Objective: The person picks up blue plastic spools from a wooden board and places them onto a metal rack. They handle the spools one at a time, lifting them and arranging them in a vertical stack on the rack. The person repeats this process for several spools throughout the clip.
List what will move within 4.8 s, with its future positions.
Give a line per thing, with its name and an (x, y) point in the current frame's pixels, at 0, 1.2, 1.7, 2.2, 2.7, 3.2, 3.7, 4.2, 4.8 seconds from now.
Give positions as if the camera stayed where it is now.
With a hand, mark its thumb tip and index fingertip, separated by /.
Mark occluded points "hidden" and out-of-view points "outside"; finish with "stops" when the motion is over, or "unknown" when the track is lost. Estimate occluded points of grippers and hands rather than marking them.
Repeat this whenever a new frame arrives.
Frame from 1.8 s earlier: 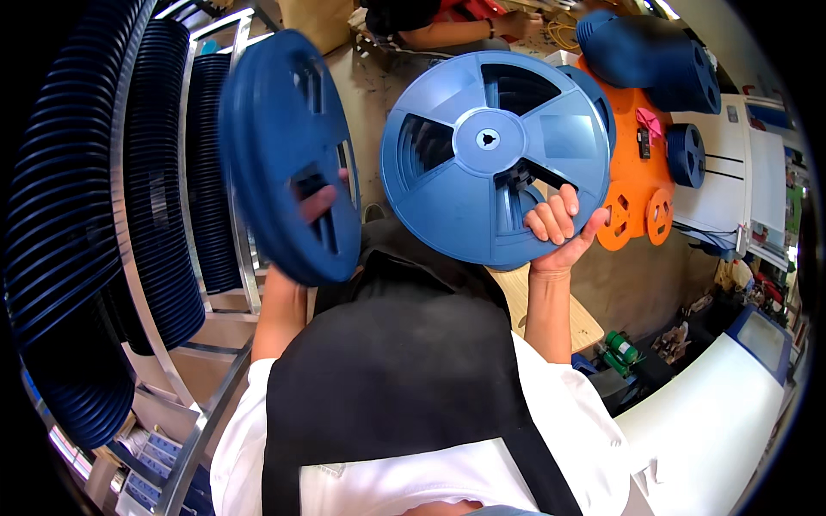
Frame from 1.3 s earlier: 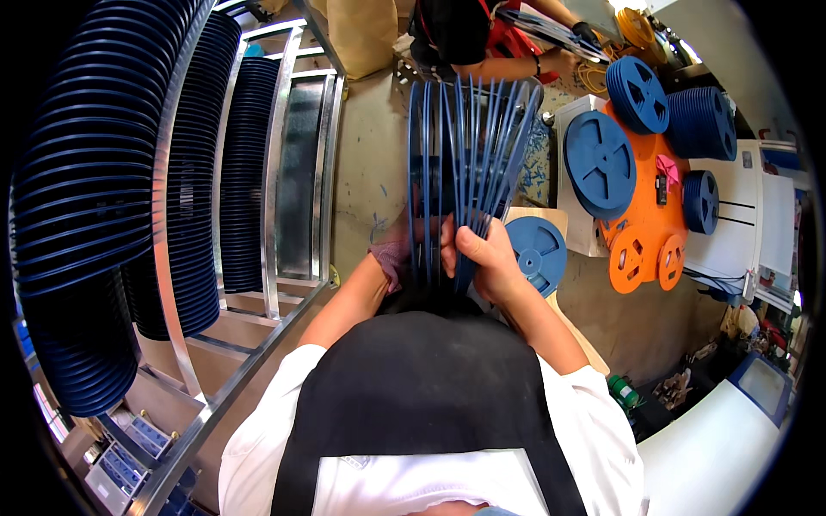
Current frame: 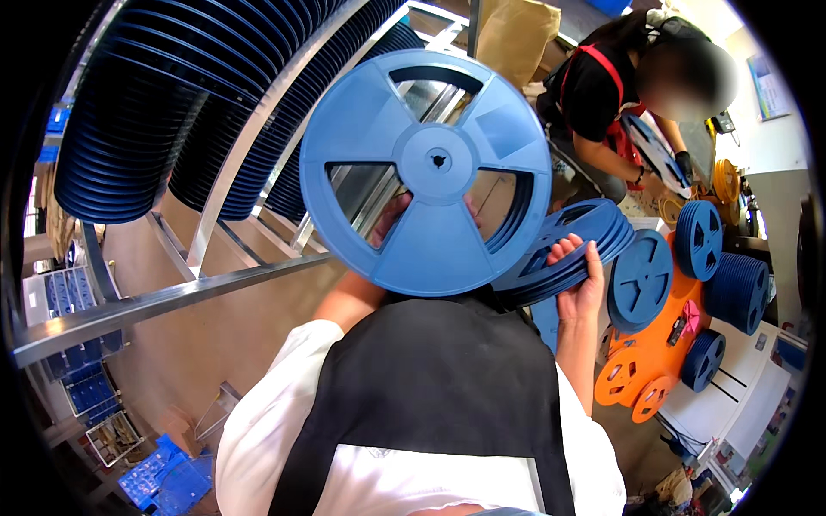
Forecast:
stack of blue plastic spools: (429, 168) (153, 149) (173, 89) (164, 108) (186, 91) hidden hidden hidden hidden
stack of blue plastic spools: (565, 252) (523, 207) (508, 186) (502, 180) (510, 187) (506, 181) (514, 187) (563, 224) (574, 268)
stack of blue plastic spools: hidden hidden hidden hidden hidden hidden hidden (505, 200) (455, 175)
left hand: (399, 188)/(467, 191) (184, 151)/(181, 140) (191, 101)/(179, 91) (179, 106)/(191, 97) (191, 92)/(182, 100) (269, 185)/(234, 172) (407, 183)/(392, 146) (492, 221)/(482, 188) (426, 178)/(480, 190)
right hand: (593, 242)/(572, 237) (531, 206)/(523, 195) (519, 195)/(510, 183) (511, 189)/(502, 180) (516, 182)/(509, 188) (547, 212)/(533, 200) (599, 258)/(580, 235) (559, 243)/(540, 229) (605, 285)/(590, 276)

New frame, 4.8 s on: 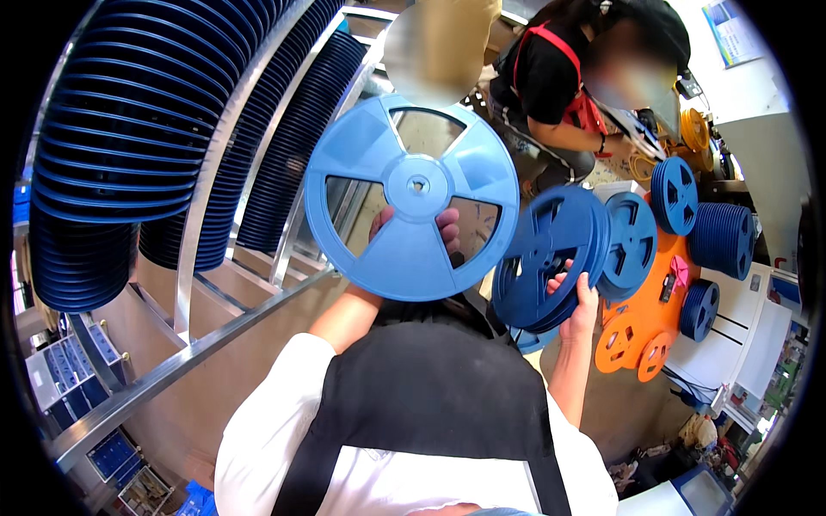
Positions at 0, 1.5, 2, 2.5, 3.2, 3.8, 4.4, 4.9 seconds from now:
stack of blue plastic spools: (551, 258) (552, 240) (545, 289) (538, 261) (504, 236) (509, 239) (504, 234) (492, 226)
stack of blue plastic spools: (413, 195) (429, 204) (429, 203) (414, 205) (410, 222) (410, 216) (346, 219) (347, 209)
left hand: (384, 205)/(442, 204) (436, 236)/(466, 232) (401, 219)/(462, 230) (377, 221)/(439, 225) (433, 288)/(456, 243) (425, 275)/(449, 237) (339, 235)/(385, 224) (371, 239)/(363, 212)
right hand: (585, 271)/(569, 262) (569, 267)/(554, 255) (585, 284)/(570, 286) (602, 288)/(580, 281) (478, 236)/(492, 233) (487, 247)/(507, 243) (548, 250)/(538, 251) (567, 270)/(549, 262)

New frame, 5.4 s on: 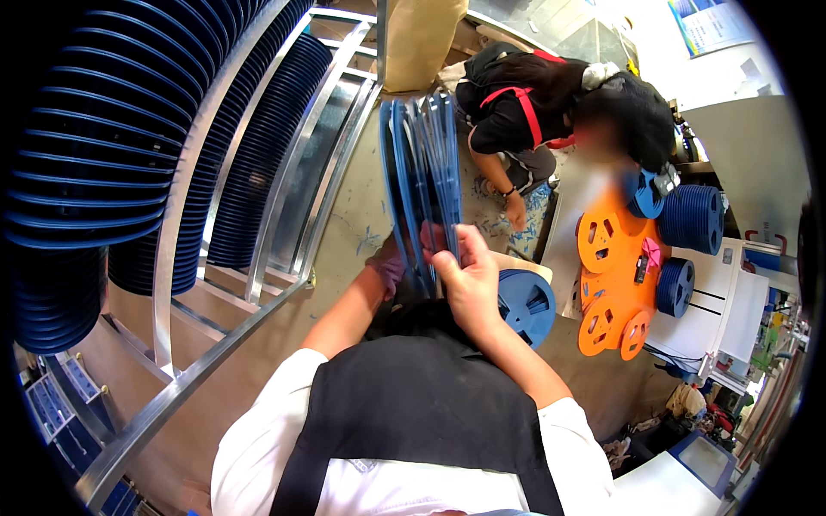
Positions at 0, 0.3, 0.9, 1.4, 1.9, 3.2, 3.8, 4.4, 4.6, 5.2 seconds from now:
stack of blue plastic spools: (439, 187) (446, 190) (531, 254) (546, 250) (544, 226) hidden hidden hidden hidden hidden
stack of blue plastic spools: (404, 196) (395, 196) (393, 205) (395, 194) (339, 199) (428, 187) (424, 194) (432, 199) (430, 197) (425, 189)
left hand: (432, 244)/(437, 221) (440, 242)/(457, 227) (374, 230)/(429, 220) (372, 208)/(426, 205) (317, 214)/(364, 201) unknown
right hand: (431, 249)/(437, 229) (395, 283)/(412, 251) (599, 271)/(571, 260) (606, 297)/(581, 277) (592, 300)/(586, 285) (347, 321)/(359, 258) (524, 177)/(535, 170) (555, 174)/(562, 181) (589, 185)/(589, 196) (509, 237)/(527, 197)

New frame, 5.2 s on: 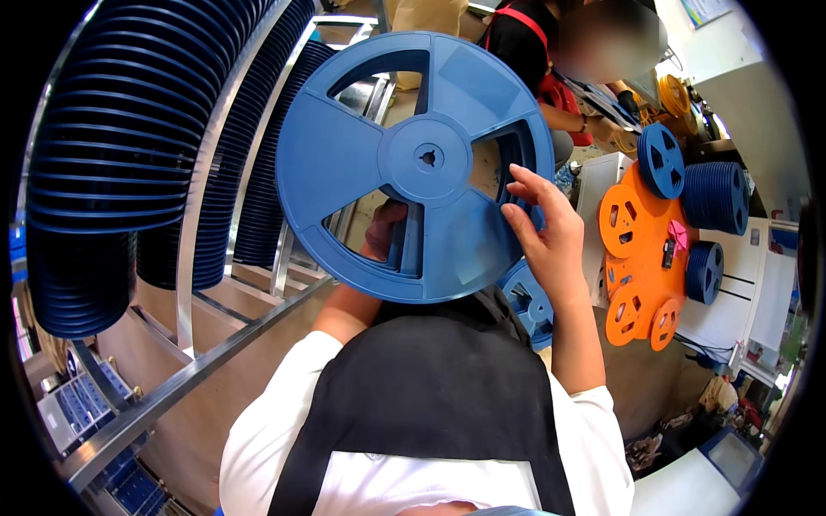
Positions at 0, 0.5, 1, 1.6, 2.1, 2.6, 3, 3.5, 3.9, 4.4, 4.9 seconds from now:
stack of blue plastic spools: (417, 168) (397, 165) (381, 161) (366, 166) (366, 173) (331, 213) (293, 282) (224, 366) (125, 316) (86, 285) (110, 295)
left hand: (405, 204)/(444, 172) (389, 204)/(432, 157) (374, 203)/(406, 160) (362, 199)/(393, 161) (370, 200)/(390, 165) (342, 240)/(352, 200) (310, 299)/(306, 260) (260, 365)/(242, 339) (158, 313)/(138, 297) (109, 279)/(103, 250) (141, 274)/(123, 263)
right hand: (504, 208)/(517, 166) (438, 240)/(450, 142) (428, 187)/(405, 155) (404, 217)/(390, 156) (418, 219)/(395, 167) (384, 252)/(382, 182) (361, 294)/(341, 233) (297, 356)/(251, 305) (168, 284)/(146, 250) (103, 251)/(85, 227) (180, 253)/(156, 220)

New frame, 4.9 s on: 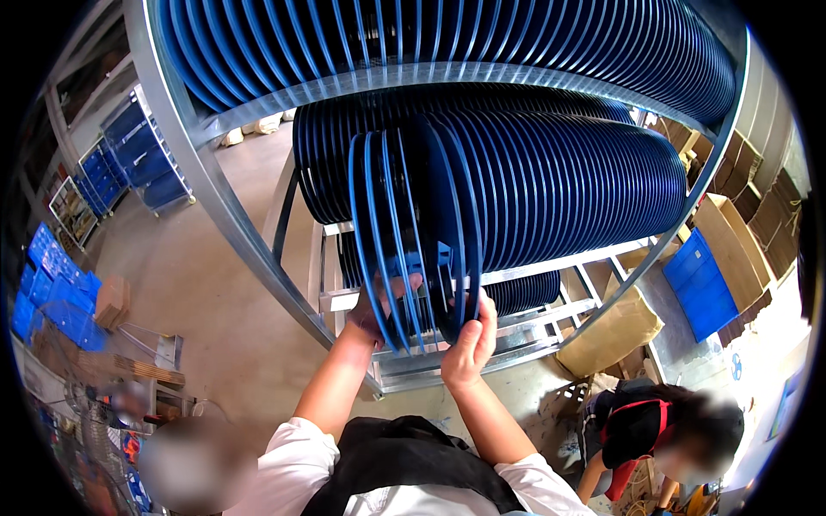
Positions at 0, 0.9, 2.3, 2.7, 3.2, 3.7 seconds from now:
stack of blue plastic spools: (387, 241) (362, 231) (370, 242) (363, 250) (355, 257) (349, 259)
single blue plastic spool: (452, 230) (426, 199) (430, 209) (423, 203) (412, 197) (444, 212)
left hand: (425, 279)/(414, 250) (402, 261)/(381, 220) (404, 275)/(392, 233) (399, 282)/(380, 244) (397, 292)/(359, 235) (388, 289)/(363, 245)
right hand: (474, 324)/(471, 285) (449, 326)/(470, 298) (463, 267)/(485, 235) (454, 284)/(470, 257) (417, 239)/(430, 227) (456, 283)/(467, 299)

